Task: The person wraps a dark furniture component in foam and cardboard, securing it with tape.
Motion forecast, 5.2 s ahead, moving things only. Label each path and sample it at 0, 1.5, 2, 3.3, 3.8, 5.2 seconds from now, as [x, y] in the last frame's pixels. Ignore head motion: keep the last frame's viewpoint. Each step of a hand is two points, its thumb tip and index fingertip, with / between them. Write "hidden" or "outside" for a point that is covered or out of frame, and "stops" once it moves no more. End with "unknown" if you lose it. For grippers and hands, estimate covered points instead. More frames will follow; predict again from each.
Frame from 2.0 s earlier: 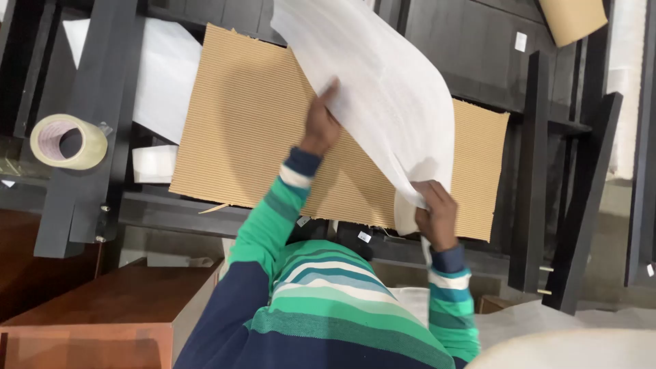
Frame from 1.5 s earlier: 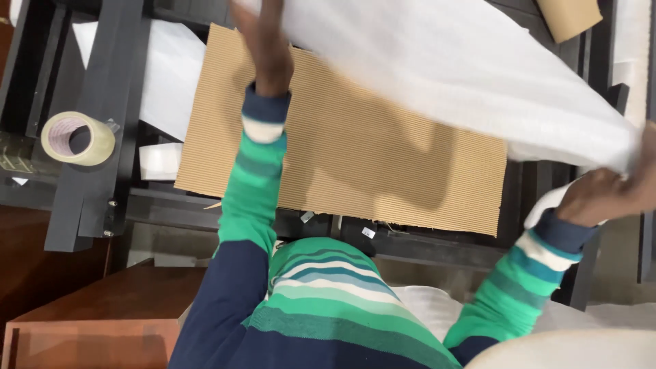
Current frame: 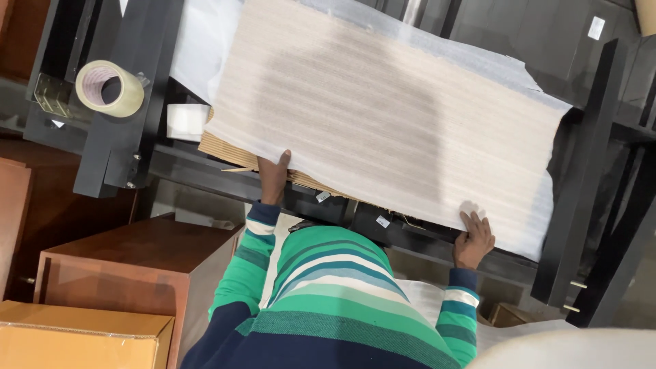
white foam sheet: [384, 123] [382, 122] [370, 137] [382, 139] [386, 148] [378, 142]
dark tapered furniture leg: [579, 176] [595, 181] [613, 142] [401, 136] [407, 133] [392, 146]
left hand: [289, 151]/[272, 140] [380, 190]/[382, 158] [374, 192]/[374, 157] [384, 200]/[376, 170] [387, 199]/[384, 167] [384, 196]/[376, 165]
right hand: [464, 233]/[462, 212] [541, 230]/[590, 232] [561, 208]/[578, 200] [382, 118]/[368, 112] [361, 137]/[360, 144] [362, 151]/[365, 114]

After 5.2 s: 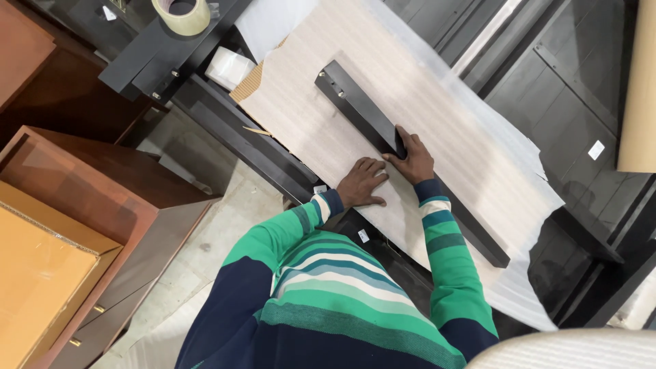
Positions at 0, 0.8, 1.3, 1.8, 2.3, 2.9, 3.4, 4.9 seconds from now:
left hand: [384, 205]/[388, 174] [382, 204]/[383, 184] [383, 201]/[380, 187] [386, 197]/[378, 189] [388, 190]/[382, 185] [351, 119]/[348, 88] [403, 159]/[406, 127] [410, 172]/[416, 133]
right hand: [383, 155]/[399, 123] [384, 154]/[385, 135] [379, 155]/[392, 125] [380, 154]/[391, 133] [386, 167]/[398, 135] [393, 173]/[411, 145] [393, 172]/[410, 145] [424, 227]/[447, 220]

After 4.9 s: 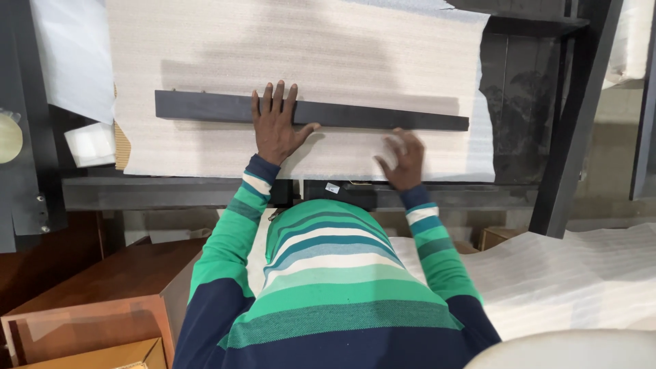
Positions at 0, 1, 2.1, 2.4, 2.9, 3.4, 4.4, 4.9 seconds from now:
white foam sheet: [302, 87] [300, 86] [304, 102] [315, 99] [310, 91] [312, 101] [314, 71] [309, 66]
dark tapered furniture leg: [311, 114] [314, 101] [313, 104] [311, 99] [311, 101] [313, 101] hidden hidden
left hand: [320, 125]/[294, 86] [310, 116]/[300, 83] [284, 113]/[288, 86] [283, 111]/[288, 83] [280, 113]/[284, 83] [279, 114]/[282, 81] [287, 113]/[279, 90] [299, 106]/[284, 97]
right hand: [375, 157]/[387, 137] [343, 178]/[339, 161] [319, 176]/[294, 161] [325, 172]/[303, 157] [325, 171]/[303, 160] [322, 175]/[300, 160] [302, 74]/[310, 72] [427, 86]/[431, 82]

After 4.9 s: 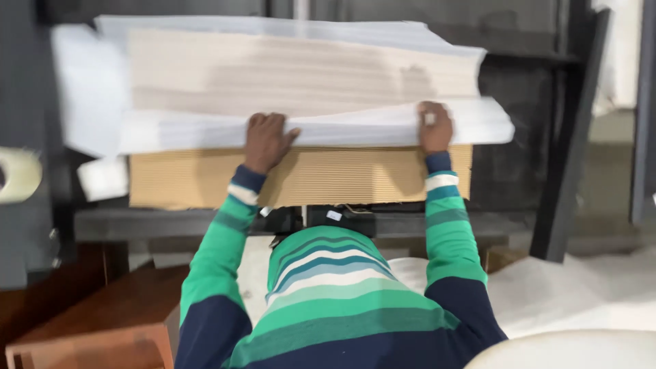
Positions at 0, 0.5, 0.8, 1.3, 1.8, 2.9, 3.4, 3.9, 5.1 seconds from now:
white foam sheet: [308, 92] [315, 100] [319, 95] [308, 104] [296, 124] [295, 117] [295, 107] [309, 100] [314, 95]
dark tapered furniture leg: [572, 138] [590, 121] [578, 127] [384, 110] [278, 130] [282, 140] [285, 137] [315, 121] [327, 118]
left hand: [298, 131]/[284, 122] [294, 125]/[283, 125] [294, 119]/[282, 121] [291, 129]/[276, 130] [295, 134]/[278, 128] [301, 130]/[277, 104] [298, 127]/[276, 106] [300, 124]/[284, 98] [302, 125]/[287, 100]
right hand: [420, 110]/[424, 106] [546, 181]/[584, 176] [536, 173]/[568, 167] [415, 130]/[423, 96] [361, 129]/[350, 99] [366, 138]/[350, 108] [368, 133]/[356, 107] [372, 126]/[367, 102] [357, 127]/[361, 102]

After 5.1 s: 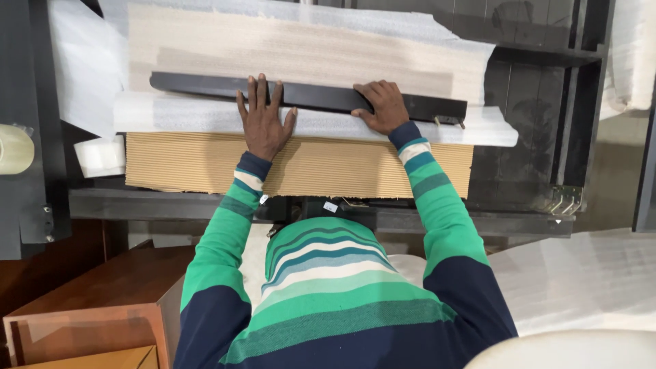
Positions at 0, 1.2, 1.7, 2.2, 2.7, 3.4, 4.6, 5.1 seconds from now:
white foam sheet: [308, 77] [293, 87] [280, 121] [288, 124] [291, 118] [270, 121] [299, 122] [305, 123]
dark tapered furniture leg: [311, 97] [300, 106] hidden hidden hidden hidden hidden hidden
roll of clear tape: [13, 150] [13, 150] [13, 150] [13, 150] [13, 150] [13, 150] [318, 107] [330, 140]
left hand: [294, 108]/[279, 81] [284, 111]/[266, 89] [274, 129]/[266, 113] [304, 135]/[292, 109] [294, 131]/[293, 81] [229, 119]/[202, 97] [312, 90]/[321, 91] [331, 78]/[327, 75]
right hand: [351, 112]/[356, 85] [345, 46]/[343, 34] [343, 154]/[330, 152] [333, 154]/[330, 153] [320, 128]/[319, 119] [295, 120]/[295, 104] [331, 130]/[339, 99] [324, 145]/[324, 143]

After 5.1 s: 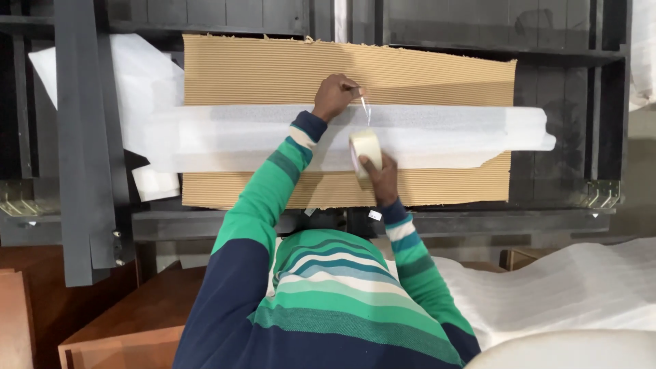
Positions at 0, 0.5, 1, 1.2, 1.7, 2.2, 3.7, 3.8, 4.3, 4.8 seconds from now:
white foam sheet: [343, 136] [343, 136] [343, 136] [345, 138] [350, 136] [355, 134] [356, 74] [356, 73] [360, 92] [361, 103]
roll of clear tape: [366, 153] [362, 162] [363, 165] [363, 165] [367, 164] [362, 202] [364, 90] [365, 86] [366, 96] [380, 153]
left hand: [365, 92]/[360, 89] [355, 102]/[346, 101] [360, 108]/[361, 107] [366, 105]/[362, 109] [332, 166]/[337, 102] [333, 155]/[337, 96] [338, 106]/[353, 49] [338, 102]/[351, 44] [349, 125]/[344, 66] [353, 131]/[369, 87]
right hand: [362, 157]/[359, 155] [358, 164]/[352, 158] [359, 168]/[354, 162] [358, 168]/[354, 162] [361, 169]/[374, 150] [356, 186]/[351, 185] [357, 68]/[356, 72] [358, 65]/[357, 67] [360, 82]/[360, 77] [371, 131]/[371, 134]

